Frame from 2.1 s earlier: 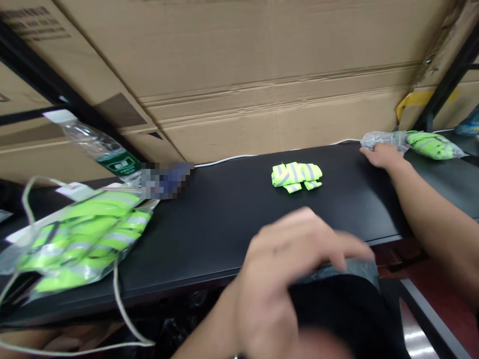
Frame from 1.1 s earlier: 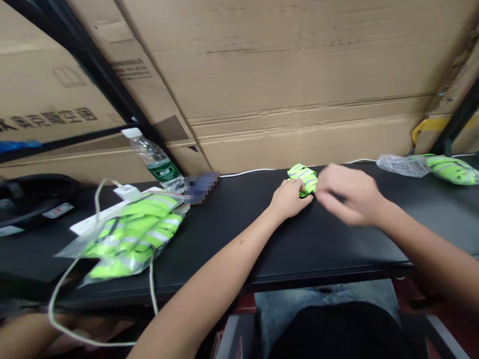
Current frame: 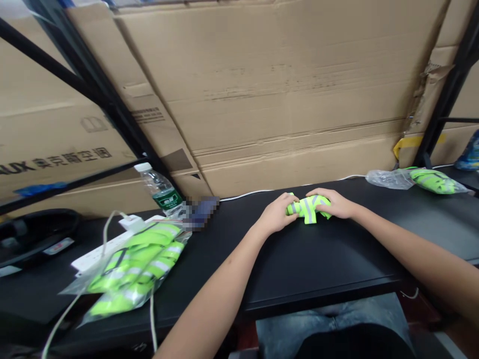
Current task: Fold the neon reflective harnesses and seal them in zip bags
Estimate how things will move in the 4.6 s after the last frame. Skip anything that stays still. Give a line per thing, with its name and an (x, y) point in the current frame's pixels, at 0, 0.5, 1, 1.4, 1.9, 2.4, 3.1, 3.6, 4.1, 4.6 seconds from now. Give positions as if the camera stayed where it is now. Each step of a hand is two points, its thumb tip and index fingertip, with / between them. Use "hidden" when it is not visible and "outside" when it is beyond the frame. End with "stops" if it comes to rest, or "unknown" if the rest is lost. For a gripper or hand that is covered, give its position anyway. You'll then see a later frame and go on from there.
neon reflective harness with black buckle: (309, 207) (311, 206) (310, 206) (310, 207) (304, 211) (304, 208) (314, 212) (315, 215) (319, 233) (316, 222)
left hand: (298, 214)/(300, 204) (301, 214)/(298, 206) (300, 216)/(304, 210) (310, 217)/(304, 209) (293, 214)/(290, 213) (294, 220)/(288, 213) (313, 229)/(305, 213) (311, 231)/(306, 221) (312, 261)/(310, 240) (312, 243)/(308, 226)
right hand: (316, 207)/(307, 196) (314, 216)/(314, 200) (319, 216)/(319, 207) (324, 208)/(315, 204) (314, 212)/(312, 208) (315, 215)/(314, 205) (324, 210)/(324, 208) (325, 226)/(325, 215) (352, 233)/(349, 227) (331, 235)/(324, 221)

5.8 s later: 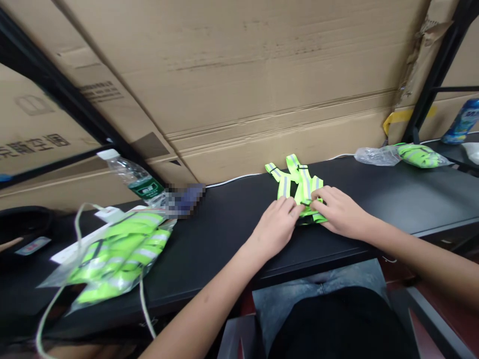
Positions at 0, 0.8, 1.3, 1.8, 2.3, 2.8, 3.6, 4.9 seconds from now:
neon reflective harness with black buckle: (301, 192) (302, 209) (301, 214) (302, 214) (303, 210) (303, 207) (304, 199) (294, 209)
left hand: (293, 221)/(306, 211) (291, 226)/(278, 200) (265, 246)/(269, 230) (261, 247)/(253, 219) (304, 248)/(300, 228) (323, 241)/(315, 217) (320, 207)/(306, 192) (308, 171)/(302, 170)
right hand: (321, 214)/(314, 213) (324, 235)/(312, 218) (347, 192)/(347, 189) (396, 207)/(394, 193) (377, 205)/(375, 202) (369, 224)/(361, 223) (334, 237)/(333, 213) (298, 241)/(304, 211)

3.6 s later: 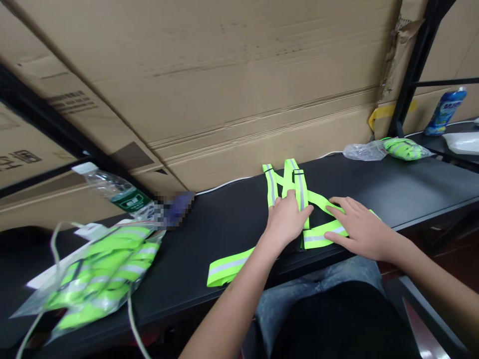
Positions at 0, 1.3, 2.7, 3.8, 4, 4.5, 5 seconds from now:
neon reflective harness with black buckle: (295, 199) (286, 210) (275, 214) (290, 209) stops
left hand: (311, 206)/(297, 192) (298, 171)/(293, 170) (266, 249)/(269, 226) (318, 268)/(315, 234) (317, 265)/(313, 232) (313, 269)/(309, 241) (308, 269)/(307, 246)
right hand: (326, 235)/(324, 211) (291, 242)/(296, 211) (326, 215)/(319, 204) (361, 201)/(366, 196) (365, 197)/(366, 201) (355, 190)/(363, 182) (305, 240)/(301, 237)

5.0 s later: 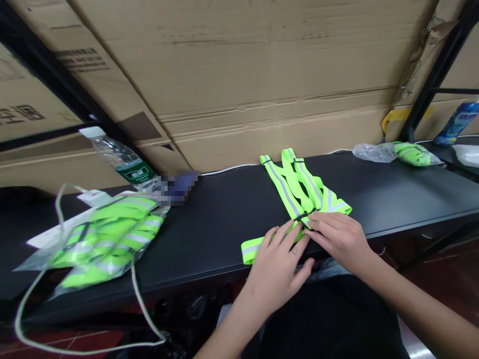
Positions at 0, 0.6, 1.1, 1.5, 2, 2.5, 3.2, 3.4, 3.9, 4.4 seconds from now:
left hand: (312, 257)/(312, 236) (262, 241)/(260, 233) (271, 212)/(273, 206) (258, 232)/(269, 226) (302, 235)/(304, 213) (305, 233)/(306, 222) (324, 241)/(316, 213) (319, 234)/(319, 217) (289, 235)/(288, 223) (280, 210)/(284, 205)
right hand: (312, 230)/(308, 227) (306, 258)/(308, 224) (313, 242)/(314, 223) (378, 188)/(375, 186) (317, 226)/(312, 217) (321, 228)/(312, 222) (351, 219)/(342, 213) (351, 225)/(341, 219) (339, 230)/(331, 215) (328, 227)/(321, 212)

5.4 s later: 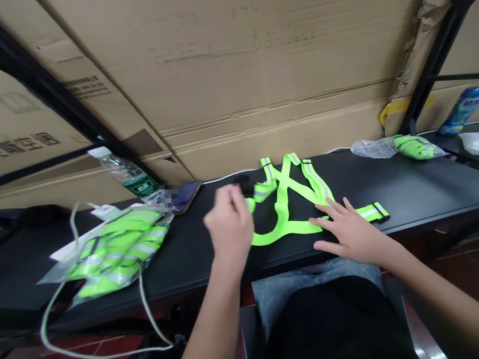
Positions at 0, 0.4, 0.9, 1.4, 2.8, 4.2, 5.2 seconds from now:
left hand: (233, 191)/(238, 189) (295, 241)/(295, 230) (296, 242)/(294, 227) (287, 240)/(296, 224) (289, 243)/(296, 203) (249, 266)/(250, 241) (244, 248)/(241, 231)
right hand: (315, 246)/(311, 223) (317, 244)/(309, 222) (334, 234)/(322, 226) (313, 234)/(305, 228) (298, 234)/(286, 228) (297, 269)/(289, 232) (299, 247)/(295, 225)

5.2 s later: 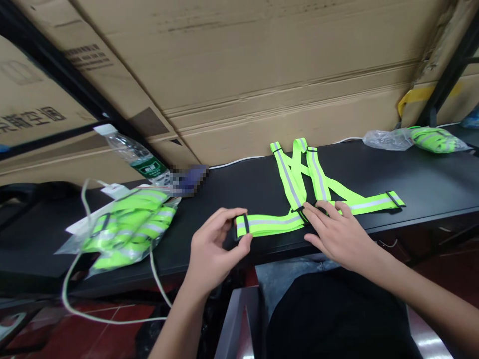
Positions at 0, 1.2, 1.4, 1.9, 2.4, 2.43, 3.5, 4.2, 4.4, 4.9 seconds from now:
neon reflective harness with black buckle: (305, 191) (307, 194) (307, 194) (306, 191) (308, 192) (308, 193) (306, 192) (307, 194) (308, 188) (313, 174)
left hand: (252, 232)/(249, 214) (257, 219)/(253, 205) (255, 232)/(259, 225) (329, 238)/(324, 212) (329, 246)/(323, 218) (329, 246)/(323, 218) (313, 235)/(315, 218) (263, 232)/(253, 221) (296, 188)/(283, 183) (353, 208)/(348, 194)
right hand: (306, 234)/(302, 213) (307, 239)/(304, 217) (309, 241)/(304, 219) (383, 193)/(394, 201) (378, 183)/(392, 182) (379, 180)/(393, 179) (317, 230)/(307, 216) (299, 271)/(307, 218) (296, 276)/(307, 220) (298, 276)/(309, 217)

